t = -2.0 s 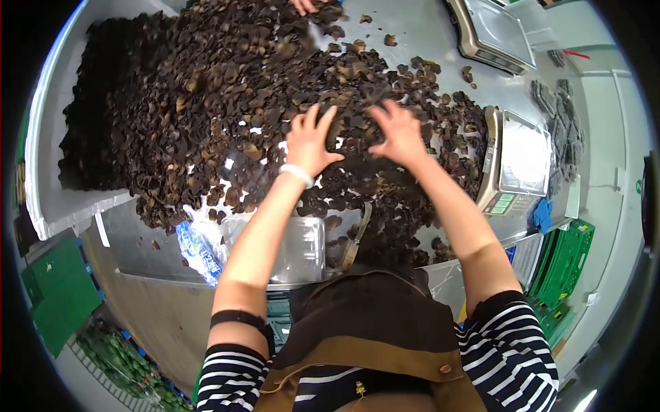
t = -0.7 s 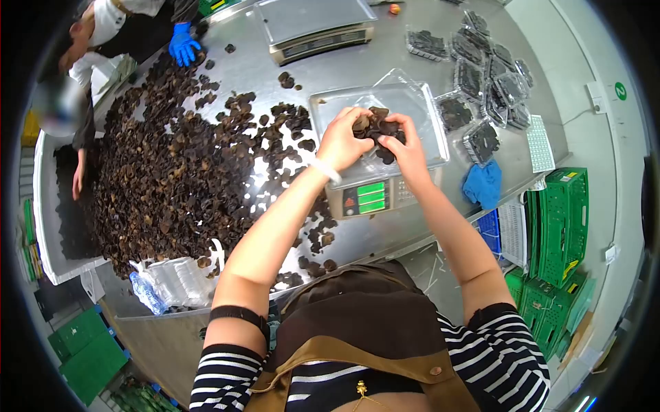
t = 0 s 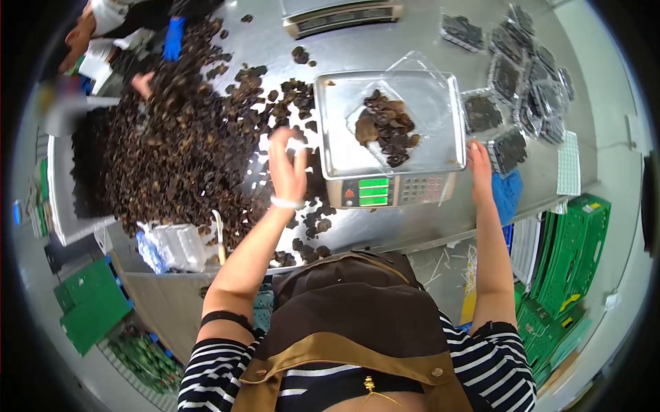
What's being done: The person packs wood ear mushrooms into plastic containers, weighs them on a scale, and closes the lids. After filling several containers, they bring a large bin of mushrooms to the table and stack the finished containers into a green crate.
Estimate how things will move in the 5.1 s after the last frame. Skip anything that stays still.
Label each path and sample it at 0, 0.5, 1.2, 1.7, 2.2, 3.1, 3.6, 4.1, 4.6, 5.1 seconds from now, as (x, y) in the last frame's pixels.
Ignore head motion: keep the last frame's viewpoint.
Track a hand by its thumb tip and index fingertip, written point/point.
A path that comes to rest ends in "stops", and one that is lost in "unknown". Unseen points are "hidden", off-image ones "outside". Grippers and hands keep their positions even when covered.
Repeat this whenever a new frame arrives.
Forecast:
clear plastic clamshell container: (394, 115) (394, 115) (394, 115) (394, 115) (337, 133) (320, 139) (325, 136) (325, 136) (325, 138) (333, 148)
handful of wood ear mushrooms: (387, 127) (387, 127) (387, 127) (387, 127) (330, 145) (317, 150) (323, 150) stops
left hand: (307, 152)/(302, 136) (295, 153)/(302, 137) (196, 150)/(193, 139) (285, 155)/(283, 133) (208, 159)/(205, 148) (280, 190)/(268, 167) (200, 188)/(193, 179) (204, 194)/(192, 183) (254, 98)/(277, 94) (285, 177)/(283, 168)
right hand: (475, 145)/(471, 140) (468, 106)/(454, 111) (411, 122)/(411, 126) (347, 179)/(365, 153) (366, 164)/(371, 129) (342, 167)/(337, 154) (376, 208)/(369, 200) (314, 229)/(306, 221) (353, 175)/(355, 146) (357, 180)/(361, 165)

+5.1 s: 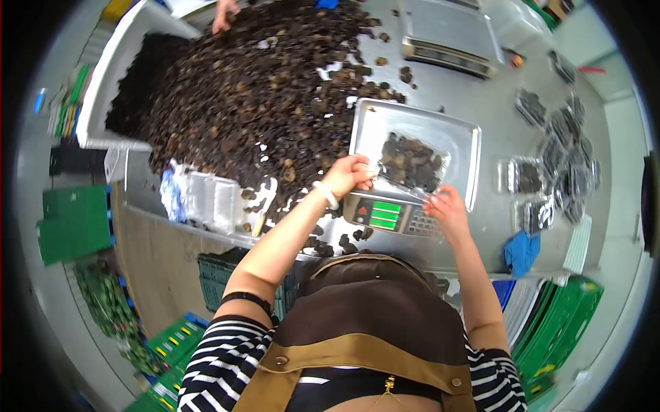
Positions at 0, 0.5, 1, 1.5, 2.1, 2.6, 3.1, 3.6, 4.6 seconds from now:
clear plastic clamshell container: (409, 165) (552, 165) (564, 176) stops
clear plastic clamshell container: (212, 201) (211, 202) (211, 202) (203, 197) (424, 161) (434, 153) stops
handful of wood ear mushrooms: (409, 163) (552, 167) (564, 177) stops
small clump of dark mushrooms: hidden hidden hidden hidden hidden (223, 154) (242, 166) (168, 193) hidden
left hand: (372, 172)/(370, 164) (232, 201)/(222, 193) (228, 222)/(225, 219) (221, 216)/(218, 220) (250, 177)/(243, 162) (221, 164)/(222, 157) (245, 174)/(239, 155) (166, 194)/(173, 192) (228, 139)/(218, 130)
right hand: (433, 197)/(437, 187) (534, 194)/(533, 186) (396, 195)/(392, 177) (329, 245)/(314, 234) (368, 185)/(361, 162) (284, 186)/(273, 174) (249, 170)/(250, 155) (296, 203)/(296, 198) (282, 160)/(272, 140)

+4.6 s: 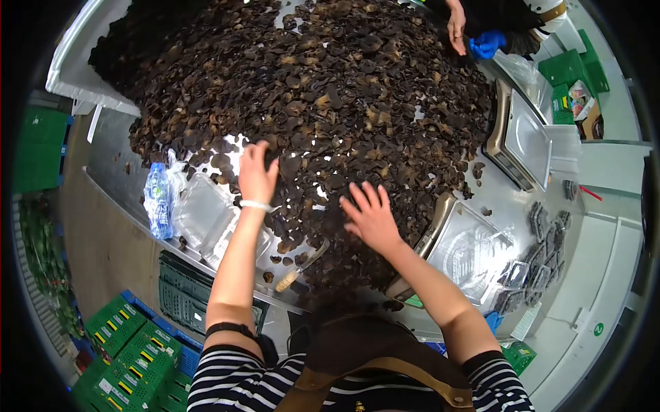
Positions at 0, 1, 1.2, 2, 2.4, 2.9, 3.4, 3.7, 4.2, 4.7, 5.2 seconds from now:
clear plastic clamshell container: (476, 257) (476, 257) (476, 257) (476, 257) (476, 257) (476, 257) (476, 257) (476, 257) (480, 260) (492, 268) (489, 260)
handful of wood ear mushrooms: hidden hidden hidden (337, 205) (348, 239) (361, 228) (485, 280) (485, 281) (482, 277) (484, 276) (478, 267)
left hand: (277, 164)/(268, 146) (304, 200)/(309, 192) (302, 218)/(306, 212) (301, 187)/(294, 157) (334, 251)/(341, 227) (351, 239)/(369, 210) (472, 282)/(495, 267) (467, 276)/(495, 265) (478, 244)/(489, 240) (483, 244)/(488, 240) (422, 183)/(428, 169)
right hand: (350, 224)/(346, 198) (362, 154)/(370, 134) (360, 180)/(369, 150) (375, 209)/(379, 186) (363, 258)/(358, 234) (356, 244)/(368, 216) (467, 284)/(490, 269) (472, 294)/(493, 279) (477, 290)/(492, 281) (432, 288)/(436, 280) (478, 282)/(487, 272)

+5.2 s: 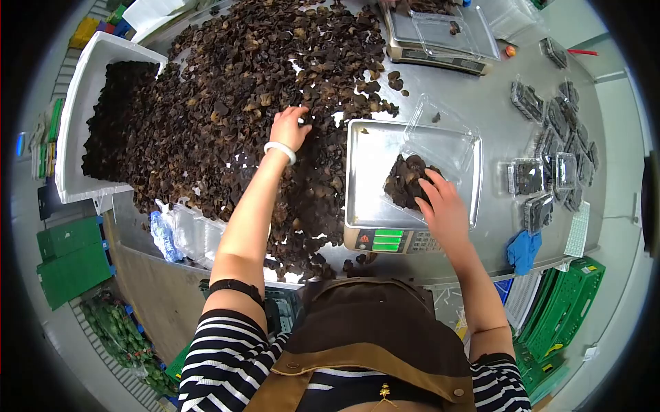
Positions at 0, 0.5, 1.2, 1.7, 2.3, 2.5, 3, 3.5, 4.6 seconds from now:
clear plastic clamshell container: (424, 167) (427, 171) (432, 178) (423, 185) (425, 187) (427, 189) (429, 184) (424, 189) (523, 182)
handful of wood ear mushrooms: (410, 181) (420, 185) (424, 191) (417, 199) (423, 202) stops
left hand: (310, 127)/(310, 112) (372, 149)/(376, 142) (333, 135)/(334, 127) (394, 170)/(388, 156) (315, 145)/(312, 140) (387, 171)/(387, 161) (336, 141)/(338, 134) (402, 160)/(403, 153) (225, 254)/(218, 251)
right hand: (421, 200)/(424, 182) (449, 225)/(447, 215) (466, 231)/(469, 219) (444, 181)/(442, 169) (443, 179)/(444, 173) (455, 200)/(457, 190) (472, 258)/(472, 251) (468, 228)/(463, 222) (483, 207)/(480, 195)

